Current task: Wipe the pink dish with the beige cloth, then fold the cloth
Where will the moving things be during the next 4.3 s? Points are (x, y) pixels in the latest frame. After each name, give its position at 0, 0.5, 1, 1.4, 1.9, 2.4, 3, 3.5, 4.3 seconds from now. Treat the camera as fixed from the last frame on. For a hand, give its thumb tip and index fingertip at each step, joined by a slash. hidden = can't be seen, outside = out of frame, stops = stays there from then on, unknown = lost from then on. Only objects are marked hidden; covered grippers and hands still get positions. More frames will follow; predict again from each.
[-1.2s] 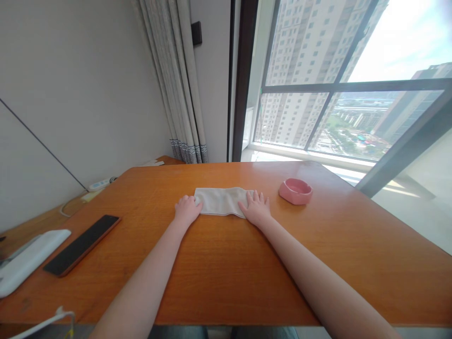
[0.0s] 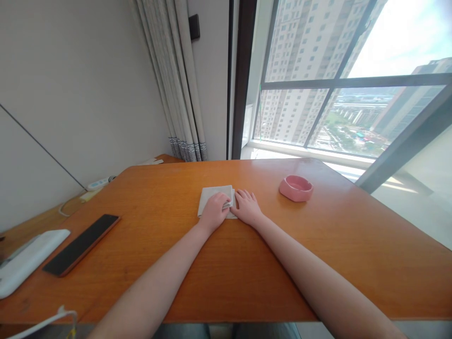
beige cloth: (215, 196) (216, 197) (225, 203) (246, 209) (295, 224) (326, 231) (331, 230) stops
left hand: (226, 208)/(230, 205) (230, 210)/(235, 208) (215, 195)/(221, 189) (233, 209)/(236, 197) (224, 210)/(226, 200) (224, 210)/(226, 201) (221, 206)/(227, 199) stops
right hand: (230, 206)/(233, 195) (230, 207)/(233, 193) (244, 195)/(241, 184) (225, 203)/(223, 193) (270, 227)/(267, 210) (303, 213)/(296, 210) (222, 202)/(217, 195) stops

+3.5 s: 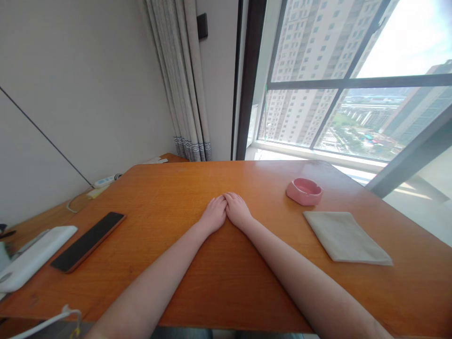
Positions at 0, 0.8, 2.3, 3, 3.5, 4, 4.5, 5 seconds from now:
beige cloth: (343, 236) (343, 236) (343, 236) (343, 236) (284, 227) (221, 218) (137, 228) (136, 233)
pink dish: (304, 191) (304, 191) (228, 196) (158, 190) stops
left hand: (227, 207)/(233, 200) (227, 207)/(233, 200) (230, 210)/(227, 205) (169, 195)/(166, 191) (221, 202)/(225, 196) (234, 230)/(227, 226) (151, 230)/(147, 226) (223, 198)/(221, 200)
right hand: (227, 202)/(222, 196) (226, 203)/(221, 195) (244, 204)/(241, 191) (262, 198)/(258, 195) unknown

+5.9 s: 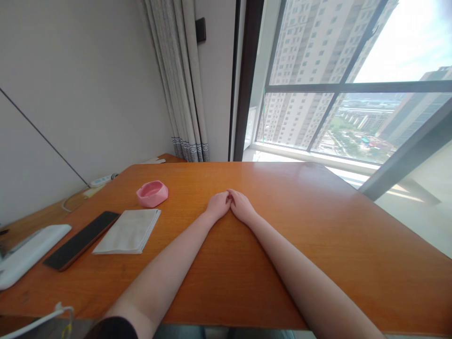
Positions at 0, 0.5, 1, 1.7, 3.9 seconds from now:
pink dish: (152, 194) (152, 194) (152, 194) (157, 190) (232, 207)
left hand: (231, 199)/(231, 200) (231, 199)/(232, 200) (239, 189)/(242, 187) (169, 195)/(164, 195) unknown
right hand: (232, 201)/(226, 191) (233, 201)/(226, 191) (230, 201)/(225, 193) (232, 202)/(226, 194) (246, 176)/(229, 176)

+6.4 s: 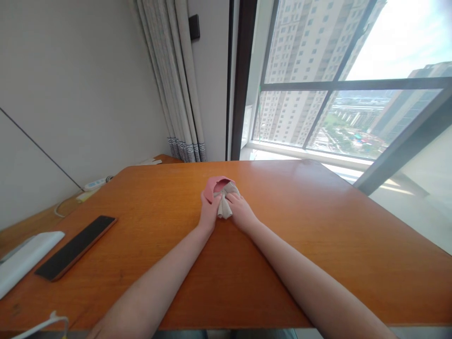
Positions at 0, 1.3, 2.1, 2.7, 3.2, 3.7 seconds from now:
beige cloth: (225, 201) (225, 206) (225, 212) (226, 215) (227, 210) (226, 209)
left hand: (219, 194)/(212, 191) (221, 193)/(216, 188) (223, 196)/(217, 186) (220, 197)/(215, 179) (221, 194)/(216, 187) (220, 192)/(212, 183)

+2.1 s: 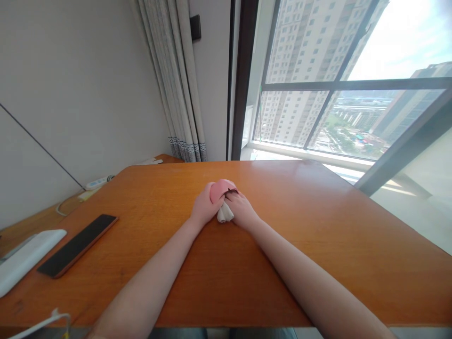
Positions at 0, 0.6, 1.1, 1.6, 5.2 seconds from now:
pink dish: (222, 189) (223, 189) (221, 186) (221, 184) (225, 198)

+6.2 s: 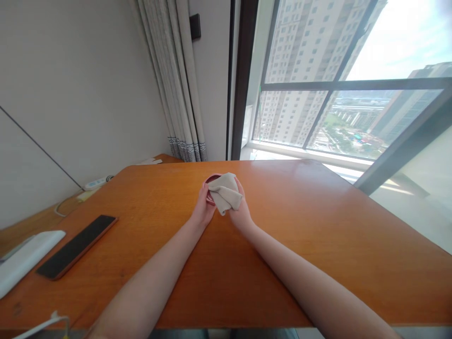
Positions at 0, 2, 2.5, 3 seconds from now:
beige cloth: (226, 193) (217, 200) (235, 187) (234, 190)
right hand: (224, 198)/(232, 179) (217, 209)/(215, 191) (231, 195)/(229, 184) (227, 196)/(226, 190)

